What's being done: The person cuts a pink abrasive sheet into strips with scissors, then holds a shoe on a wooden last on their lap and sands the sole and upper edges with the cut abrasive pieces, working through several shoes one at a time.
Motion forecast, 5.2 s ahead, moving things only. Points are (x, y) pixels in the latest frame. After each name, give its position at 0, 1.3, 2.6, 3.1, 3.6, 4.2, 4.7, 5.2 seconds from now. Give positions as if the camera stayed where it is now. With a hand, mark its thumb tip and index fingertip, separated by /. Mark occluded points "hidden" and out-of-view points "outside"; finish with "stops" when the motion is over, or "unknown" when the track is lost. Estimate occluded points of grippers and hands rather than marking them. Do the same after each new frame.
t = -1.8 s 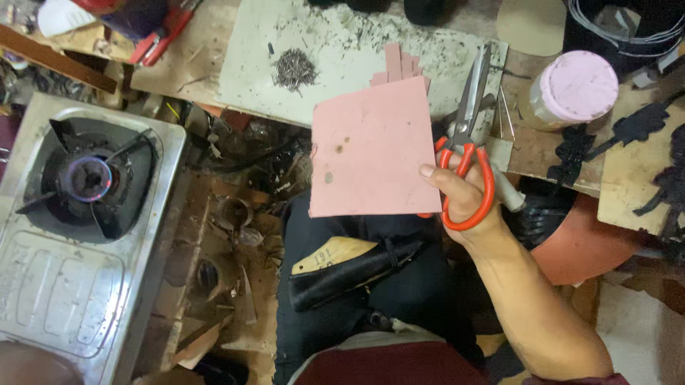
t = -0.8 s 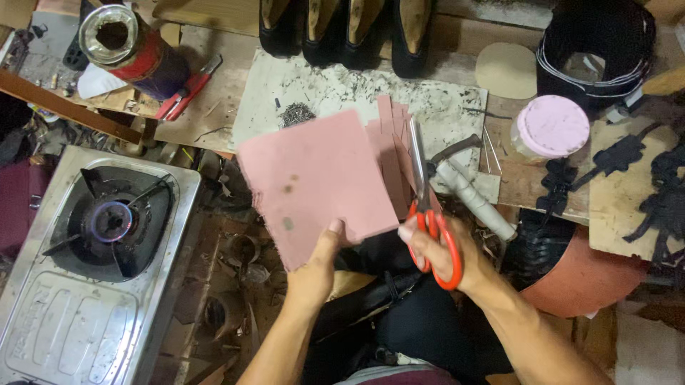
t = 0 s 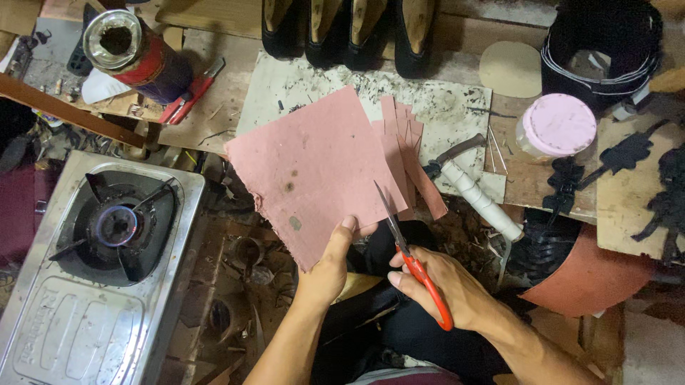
pink abrasive sheet: (317, 175) (352, 195) (376, 164) (318, 123) (329, 123) (334, 132) (330, 138) (330, 142)
red-handled scissors: (407, 255) (418, 245) (430, 164) (425, 208) (414, 214) (413, 214) (411, 219) (412, 226)
left hand: (347, 220)/(349, 203) (270, 272)/(323, 210) (359, 187)/(357, 147) (317, 152)/(305, 127) (328, 153)/(315, 127) (329, 158)/(322, 139) (319, 152)/(317, 139) (318, 159)/(314, 145)
right hand: (392, 279)/(399, 272) (405, 266)/(429, 282) (415, 187)/(415, 199) (413, 230)/(419, 243) (403, 241)/(406, 245) (400, 239)/(405, 245) (399, 248)/(404, 244) (401, 251)/(427, 262)

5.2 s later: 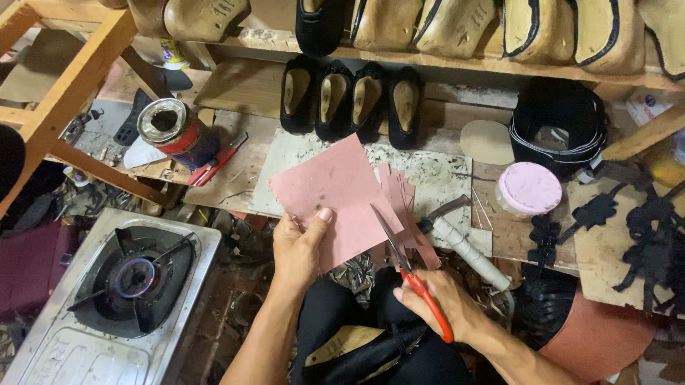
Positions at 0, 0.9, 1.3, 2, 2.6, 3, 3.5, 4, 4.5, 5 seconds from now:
pink abrasive sheet: (336, 200) (339, 213) (341, 220) (344, 214) (363, 230) (363, 228) (369, 240) (367, 255) (368, 291) (339, 262)
red-handled scissors: (407, 272) (402, 272) (411, 264) (406, 261) (411, 248) (410, 248) (412, 245) (425, 251) (426, 293) (418, 351)
left hand: (327, 214)/(323, 203) (335, 223)/(328, 206) (335, 226)/(331, 210) (340, 221)/(336, 207) (358, 236)/(356, 217) (358, 231)/(357, 214) (364, 242)/(362, 222) (364, 256)/(361, 241) (366, 317)/(365, 288) (347, 290)/(344, 275)
right hand: (398, 294)/(422, 305) (394, 291)/(420, 305) (404, 291)/(426, 309) (395, 282)/(408, 293) (399, 277)/(405, 285) (400, 270)/(412, 284) (397, 262)/(406, 272) (407, 273)/(414, 288) (411, 316)/(414, 326) (410, 375)/(414, 375)

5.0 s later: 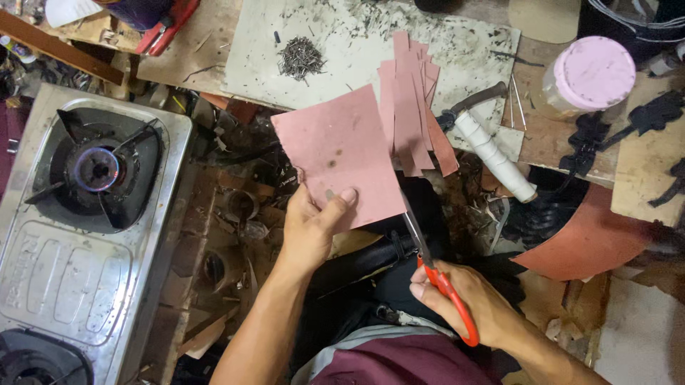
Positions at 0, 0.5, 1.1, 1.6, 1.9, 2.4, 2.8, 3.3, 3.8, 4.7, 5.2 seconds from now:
pink abrasive sheet: (340, 160) (359, 155) (363, 157) (375, 173) (373, 176) (382, 179) (388, 162) (372, 120) (366, 117) (368, 116) (377, 137)
red-handled scissors: (428, 264) (425, 258) (426, 255) (426, 243) (421, 243) (435, 218) (433, 191) (452, 139) (444, 171) (426, 220) (419, 211)
left hand: (349, 195)/(345, 176) (366, 193)/(364, 168) (376, 194)/(375, 177) (387, 208)/(389, 196) (384, 204)/(381, 176) (379, 171)/(379, 151) (384, 159)/(385, 138) (373, 113)/(371, 95) (368, 133)/(379, 139) (375, 146)/(386, 147) (377, 147)/(383, 143)
right hand: (416, 289)/(420, 287) (410, 281)/(415, 274) (415, 276)/(427, 279) (410, 263)/(414, 261) (409, 261)/(427, 274) (422, 248)/(434, 248) (419, 220)/(424, 224) (428, 158)/(430, 177) (422, 196)/(437, 215) (411, 240)/(430, 248) (404, 232)/(411, 234)

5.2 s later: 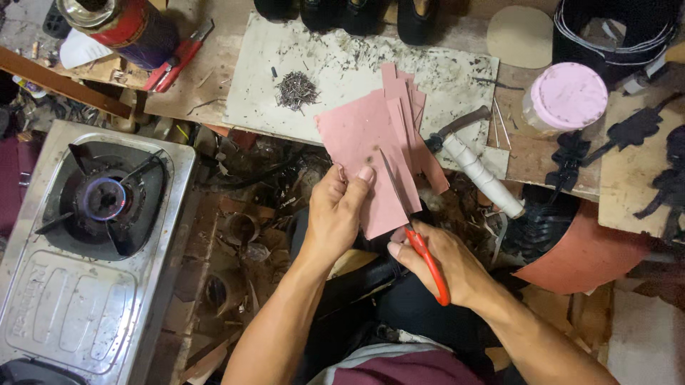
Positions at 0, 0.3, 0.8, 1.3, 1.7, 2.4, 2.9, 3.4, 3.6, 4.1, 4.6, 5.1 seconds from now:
pink abrasive sheet: (367, 163) (366, 166) (378, 185) (388, 154) (384, 156) (370, 146) (358, 154) (376, 167) (365, 167) (395, 184) (391, 141) hidden
red-handled scissors: (410, 230) (408, 228) (417, 209) (419, 173) (453, 167) (424, 241) (417, 241) (412, 229) (410, 232) (415, 204) (426, 170) (505, 130)
left hand: (367, 172)/(373, 168) (362, 169)/(371, 168) (378, 170)/(377, 150) (389, 138)/(389, 118) (382, 168)/(381, 148) (376, 181)/(382, 160) (361, 164)/(363, 157) (376, 179)/(381, 167) (357, 155)/(355, 126) (391, 171)/(383, 130) (388, 135)/(383, 101) (416, 140)/(367, 104)
right hand: (396, 250)/(403, 252) (393, 248)/(416, 261) (404, 234)/(419, 247) (411, 203)/(406, 193) (425, 197)/(424, 205) (408, 263)/(418, 254) (404, 262)/(424, 269) (399, 249)/(423, 261) (400, 255)/(413, 265) (404, 226)/(399, 219) (411, 195)/(423, 199) (502, 149)/(516, 150)

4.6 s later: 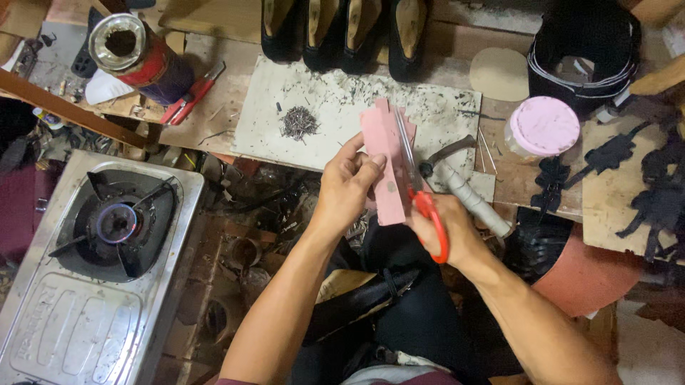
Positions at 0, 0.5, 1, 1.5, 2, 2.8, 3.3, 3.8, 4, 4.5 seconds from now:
red-handled scissors: (418, 192) (490, 155) (484, 155) stops
bunch of pink abrasive strips: (400, 139) (394, 156) (394, 153) (388, 149) (263, 98) (229, 98) stops
pink abrasive strip: hidden hidden hidden hidden (383, 140) (386, 132) (279, 126) (215, 103) stops
black shoe on wooden last: (355, 297) (355, 297) (355, 297) (355, 297) (355, 297) (355, 297) (355, 297) (361, 290) (358, 292) (342, 292)
left hand: (380, 160)/(376, 131) (407, 165)/(362, 134) (406, 178)/(367, 138) (389, 182)/(368, 153) (270, 139)/(241, 110) (315, 193)/(309, 175) (263, 142)/(254, 114) (354, 305)/(350, 252) (357, 324)/(356, 267) (350, 327)/(339, 273)
right hand: (403, 215)/(414, 218) (486, 173)/(500, 173) (428, 199)/(435, 182) (403, 208)/(404, 184) (404, 229)/(404, 205) (371, 170)/(367, 162) (352, 236)/(348, 214) (417, 249)/(417, 229) (391, 250)/(390, 234) (248, 157)/(228, 130)

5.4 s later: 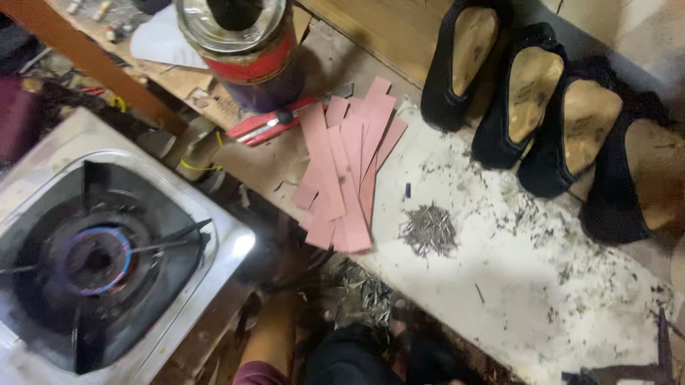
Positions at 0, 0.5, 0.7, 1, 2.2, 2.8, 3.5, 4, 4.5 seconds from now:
left hand: (318, 236)/(306, 232) (302, 217)/(292, 219) (303, 225)/(296, 229) (313, 304)/(315, 306) outside outside outside outside outside

